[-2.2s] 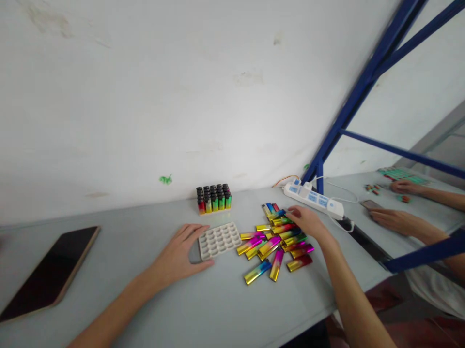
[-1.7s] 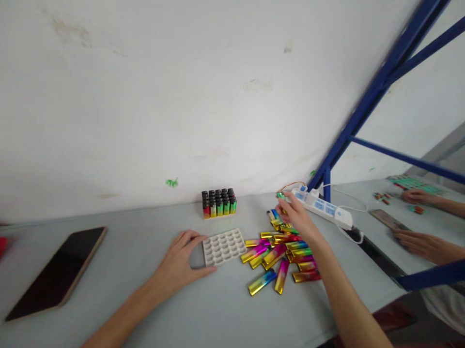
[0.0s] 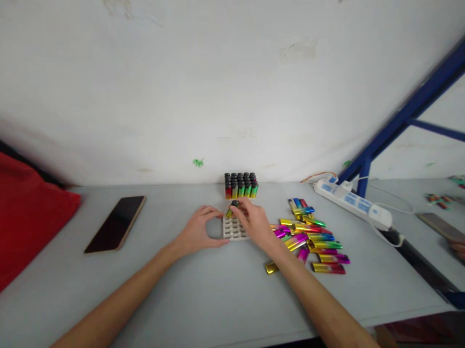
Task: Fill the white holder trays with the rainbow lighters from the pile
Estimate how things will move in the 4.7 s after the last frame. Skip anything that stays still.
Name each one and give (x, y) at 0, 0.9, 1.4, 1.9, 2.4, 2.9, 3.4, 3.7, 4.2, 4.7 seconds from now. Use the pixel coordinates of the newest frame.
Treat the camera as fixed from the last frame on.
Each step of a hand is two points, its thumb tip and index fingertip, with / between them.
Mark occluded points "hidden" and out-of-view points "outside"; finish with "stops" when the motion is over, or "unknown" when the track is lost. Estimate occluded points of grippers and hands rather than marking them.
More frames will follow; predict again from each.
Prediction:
blue and gold lighter: (306, 211) (306, 211) (306, 211) (305, 209) (279, 183) (255, 206) (252, 211) (250, 205) (236, 214) (228, 214)
right hand: (227, 208)/(229, 207) (278, 193)/(274, 190) (311, 195)/(311, 199) (301, 210)/(303, 207) (273, 175)/(272, 180) (245, 200)/(253, 215) (240, 204)/(248, 217) (240, 201)/(243, 210) (227, 215)/(232, 219) (260, 198)/(259, 200)

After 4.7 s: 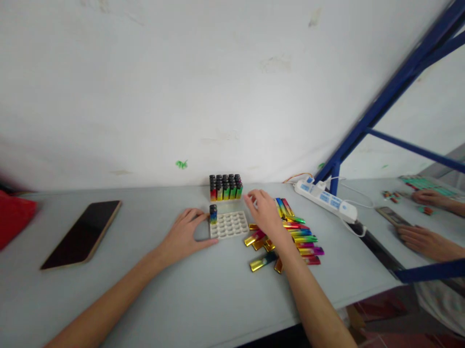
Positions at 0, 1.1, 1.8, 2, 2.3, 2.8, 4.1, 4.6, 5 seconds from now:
white holder tray: (229, 225) (229, 226) (226, 227) (225, 230) (220, 233) (230, 226) stops
yellow-gold lighter: hidden (241, 204) (231, 209) (224, 221) (215, 223) stops
blue and gold lighter: (281, 206) (281, 206) (281, 206) (281, 206) (281, 206) hidden hidden (237, 218) (230, 211)
right hand: (245, 199)/(245, 201) (234, 198)/(237, 209) (226, 208)/(232, 218) (219, 215)/(229, 225) (214, 224)/(217, 228) (257, 198)/(256, 201) unknown

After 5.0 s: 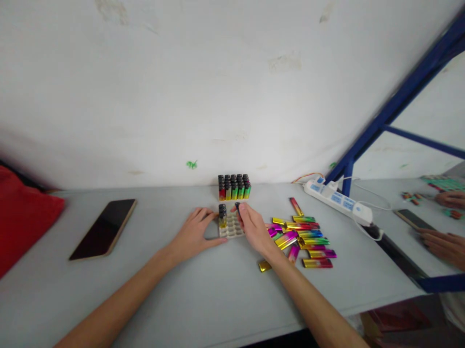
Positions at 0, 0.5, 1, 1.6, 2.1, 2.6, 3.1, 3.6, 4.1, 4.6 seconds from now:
blue and gold lighter: (239, 210) (228, 221) stops
red and gold lighter: (296, 207) (296, 207) (296, 207) (291, 199) (275, 204) (255, 211) (238, 221) (226, 228) stops
right hand: (237, 203)/(232, 217) (222, 222)/(224, 223) (219, 225)/(230, 228) (288, 198)/(287, 195) unknown

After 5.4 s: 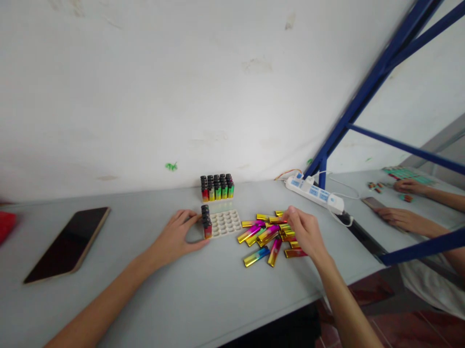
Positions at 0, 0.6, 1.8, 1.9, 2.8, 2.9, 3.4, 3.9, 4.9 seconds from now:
white holder tray: (223, 224) (224, 224) (224, 224) (223, 224) (230, 231) (231, 231) (223, 232) (219, 233) (220, 230)
yellow-gold lighter: (206, 217) (206, 217) (206, 217) (206, 217) (213, 223) (213, 224) (203, 217) stops
blue and gold lighter: (207, 221) (207, 221) (207, 221) (207, 221) (213, 227) (214, 228) (202, 222) stops
red and gold lighter: (208, 231) (208, 231) (208, 231) (208, 231) (214, 238) (215, 238) (202, 232) stops
purple and gold lighter: (268, 234) (268, 234) (269, 233) (269, 233) (258, 198) (253, 194) (239, 208) (221, 210) (212, 211)
left hand: (207, 238)/(204, 221) (208, 238)/(205, 221) (210, 238)/(204, 221) (209, 238)/(204, 221) (216, 247)/(208, 231) (217, 246)/(209, 229) (209, 246)/(205, 227) (207, 244)/(205, 225) (211, 242)/(204, 223)
right hand: (289, 206)/(281, 225) (284, 207)/(280, 228) (268, 229)/(267, 227) (269, 232)/(265, 227) (257, 188)/(255, 195) (246, 185)/(245, 192) (228, 203)/(238, 216) (217, 210)/(220, 219) (242, 212)/(239, 208)

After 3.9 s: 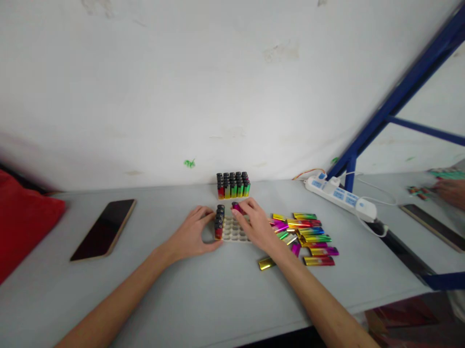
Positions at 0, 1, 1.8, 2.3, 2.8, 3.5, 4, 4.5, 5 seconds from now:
red and gold lighter: (278, 217) hidden (287, 199) (245, 196) (244, 208) (231, 212) stops
pale green and gold lighter: hidden hidden hidden (280, 216) (280, 216) (280, 216) (280, 216) (282, 216) (249, 201)
right hand: (232, 208)/(235, 217) (258, 211)/(255, 207) (284, 196)/(284, 200) (234, 191)/(240, 205) (233, 203)/(239, 214) (228, 218)/(233, 221) (233, 221)/(238, 216) (286, 217)/(286, 216) (251, 186)/(245, 194)

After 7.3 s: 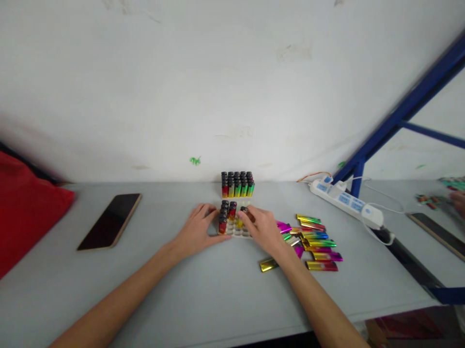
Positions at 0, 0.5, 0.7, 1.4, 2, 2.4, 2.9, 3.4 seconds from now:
pale green and gold lighter: (241, 217) (232, 218) stops
magenta and gold lighter: hidden hidden hidden (277, 225) (266, 196) (251, 215) (250, 212) (237, 221)
right hand: (235, 213)/(243, 223) (229, 221)/(233, 222) (237, 215)/(241, 219) (280, 227)/(276, 224) (261, 187)/(259, 192) (238, 210)/(251, 224) (239, 208)/(246, 221) (230, 223)/(235, 229)

